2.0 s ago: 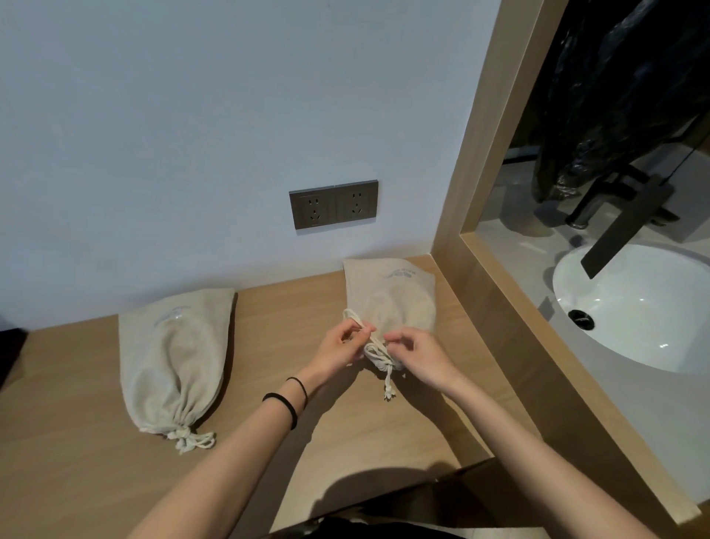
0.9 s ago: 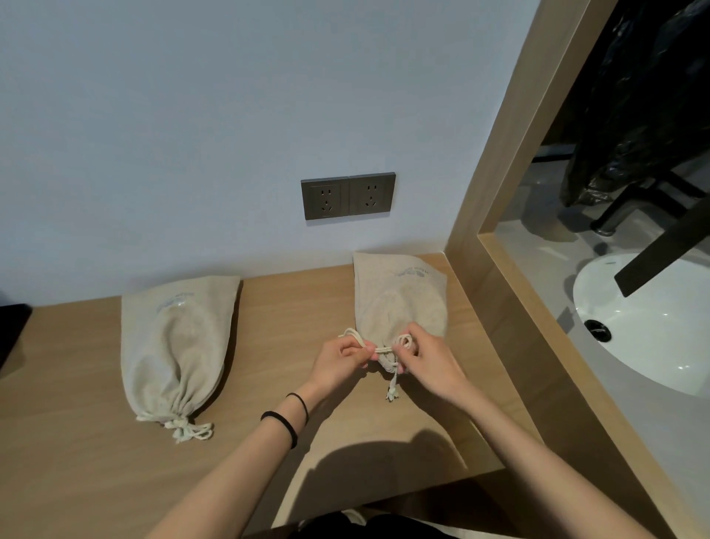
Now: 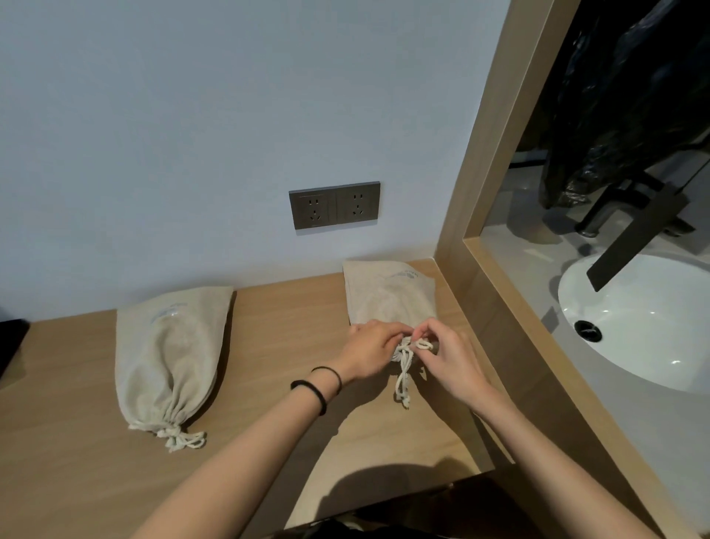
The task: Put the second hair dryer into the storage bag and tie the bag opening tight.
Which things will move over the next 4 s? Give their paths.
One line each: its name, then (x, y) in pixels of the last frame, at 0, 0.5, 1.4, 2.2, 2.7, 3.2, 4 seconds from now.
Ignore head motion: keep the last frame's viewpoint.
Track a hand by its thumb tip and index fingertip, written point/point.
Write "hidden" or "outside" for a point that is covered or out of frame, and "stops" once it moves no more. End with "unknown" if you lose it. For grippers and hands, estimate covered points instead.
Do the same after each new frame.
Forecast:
beige drawstring storage bag: (392, 304) (394, 306) (394, 307) (395, 309) (394, 313) (394, 317) (389, 320)
left hand: (398, 332)/(414, 332) (415, 342)/(422, 339) (396, 335)/(400, 337) (391, 347)/(392, 355) (393, 347)/(375, 365) (379, 359)/(368, 375) (387, 296)/(358, 286)
right hand: (410, 346)/(412, 340) (423, 349)/(418, 339) (424, 358)/(431, 352) (436, 363)/(438, 362) (436, 362)/(429, 366) (434, 381)/(428, 386) (395, 296)/(422, 283)

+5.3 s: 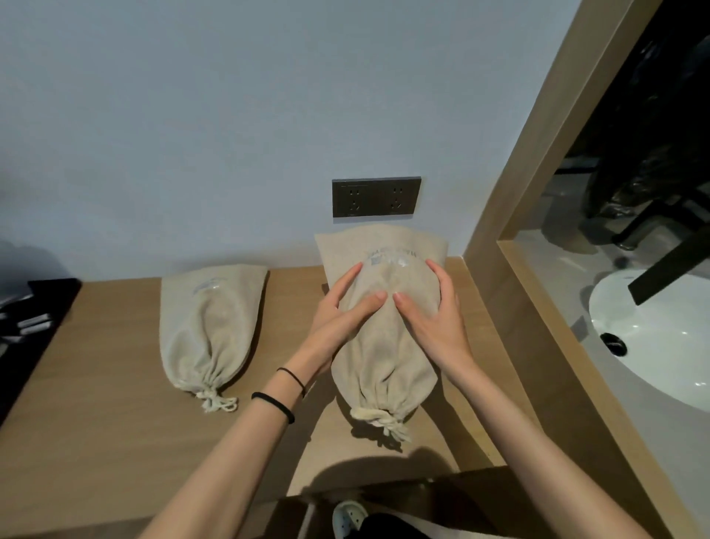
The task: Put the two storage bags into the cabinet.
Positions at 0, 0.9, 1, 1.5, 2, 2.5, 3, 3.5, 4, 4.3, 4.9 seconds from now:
beige drawstring storage bag: (384, 320) outside outside outside outside outside outside outside outside outside outside
left hand: (384, 292)/(364, 261) outside/(427, 485) outside/(493, 535) unknown
right hand: (392, 292)/(423, 258) outside/(565, 522) outside unknown

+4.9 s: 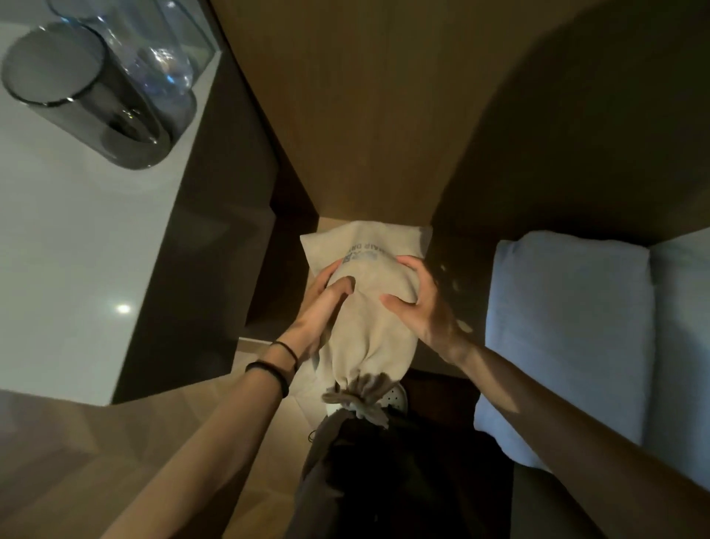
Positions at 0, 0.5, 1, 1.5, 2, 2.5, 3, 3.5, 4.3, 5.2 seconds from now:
beige drawstring storage bag: (365, 306) (344, 286) (338, 272) (341, 269) (341, 269) (341, 269) (341, 269) (341, 269) hidden hidden
left hand: (352, 287)/(349, 259) (333, 269)/(328, 252) (332, 254)/(322, 240) (340, 261)/(321, 241) (367, 280)/(366, 236) (329, 419)/(327, 329) unknown
right hand: (379, 297)/(392, 261) (355, 286)/(362, 256) (354, 273)/(359, 241) (369, 271)/(371, 249) (410, 295)/(404, 262) (456, 431)/(440, 362) unknown

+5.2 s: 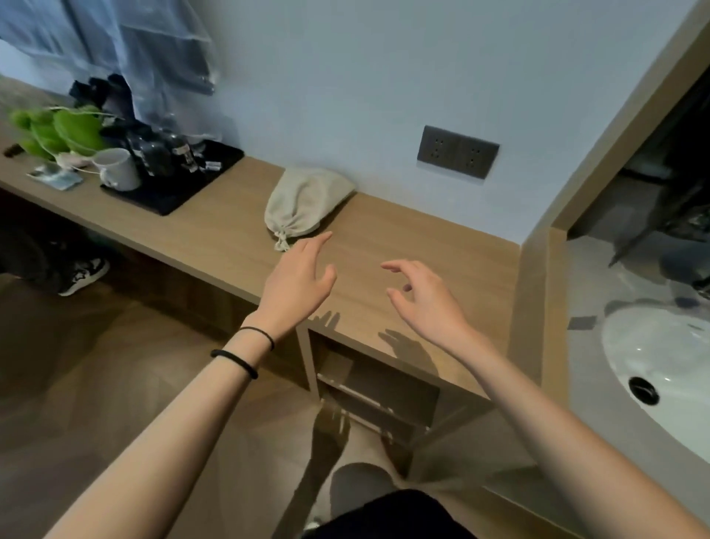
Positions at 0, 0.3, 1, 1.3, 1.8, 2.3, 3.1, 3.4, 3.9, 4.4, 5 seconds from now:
beige drawstring storage bag: (304, 200) (304, 200) (303, 206) (305, 214) (303, 217) (299, 201) (349, 329) (416, 474) outside hidden hidden
left hand: (334, 260)/(329, 223) (281, 217)/(279, 189) (286, 171)/(280, 157) (293, 175)/(295, 169) (291, 189)/(301, 177) (280, 169)/(300, 152) (316, 305)/(368, 262) (385, 467)/(468, 409) outside unknown
right hand: (386, 287)/(380, 260) (334, 240)/(333, 216) (305, 179)/(329, 171) (299, 182)/(329, 175) (293, 177)/(324, 173) (288, 163)/(324, 158) (332, 300)/(395, 306) (408, 472)/outside unknown

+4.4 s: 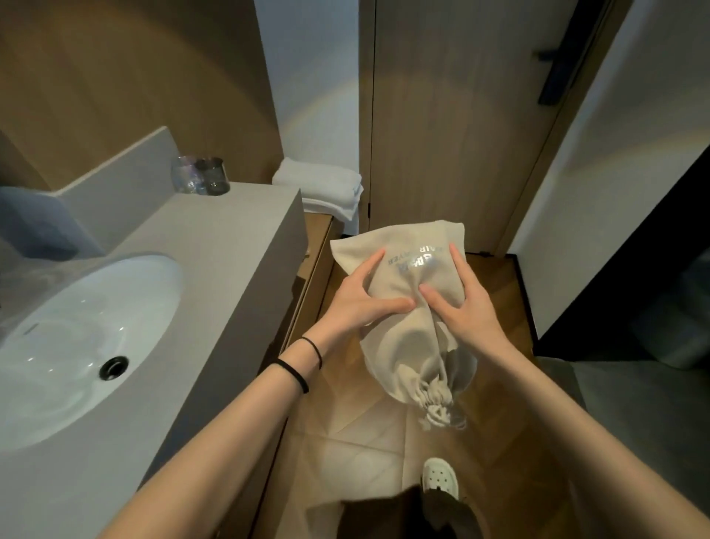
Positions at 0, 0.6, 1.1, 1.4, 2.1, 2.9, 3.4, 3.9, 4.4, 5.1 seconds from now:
beige drawstring storage bag: (410, 309) (424, 195) (378, 154) (358, 142) (327, 143) (288, 188) (286, 209) (286, 217) (285, 216) (280, 214)
left hand: (413, 300)/(385, 247) (428, 185)/(395, 166) (380, 143)/(354, 136) (359, 133)/(335, 129) (326, 135)/(302, 141) (288, 188)/(269, 190) (283, 208)/(266, 210) (284, 217)/(270, 219) (296, 217)/(276, 214) (275, 225)/(265, 221)
right hand: (418, 281)/(450, 238) (427, 174)/(434, 147) (377, 137)/(379, 120) (356, 126)/(354, 114) (322, 133)/(310, 126) (289, 182)/(278, 180) (284, 203)/(273, 199) (290, 212)/(277, 207) (293, 218)/(275, 211) (284, 211)/(270, 212)

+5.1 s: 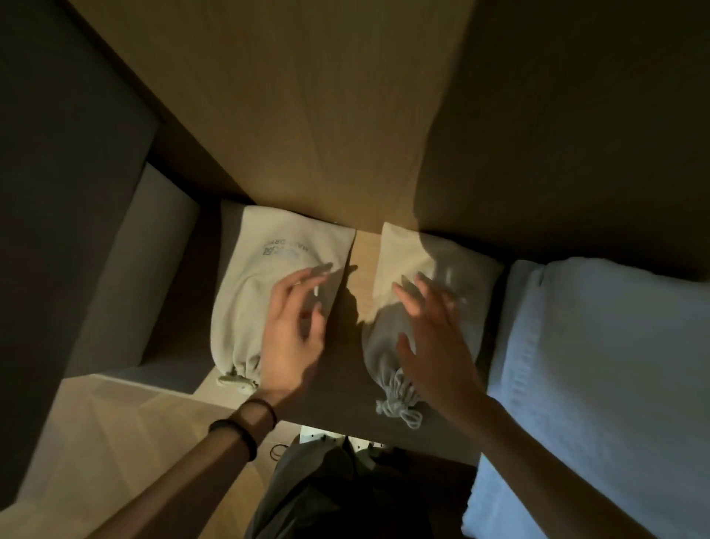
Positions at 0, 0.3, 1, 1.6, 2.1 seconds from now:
beige drawstring storage bag: (272, 289) (279, 287) (308, 294) (297, 295) (300, 293)
left hand: (316, 307)/(322, 272) (265, 297)/(236, 260) (298, 303)/(277, 257) (284, 315)/(273, 270) (342, 347)/(311, 291)
right hand: (406, 326)/(393, 279) (303, 335)/(310, 275) (338, 340)/(340, 278) (314, 287)/(299, 249) (371, 353)/(404, 299)

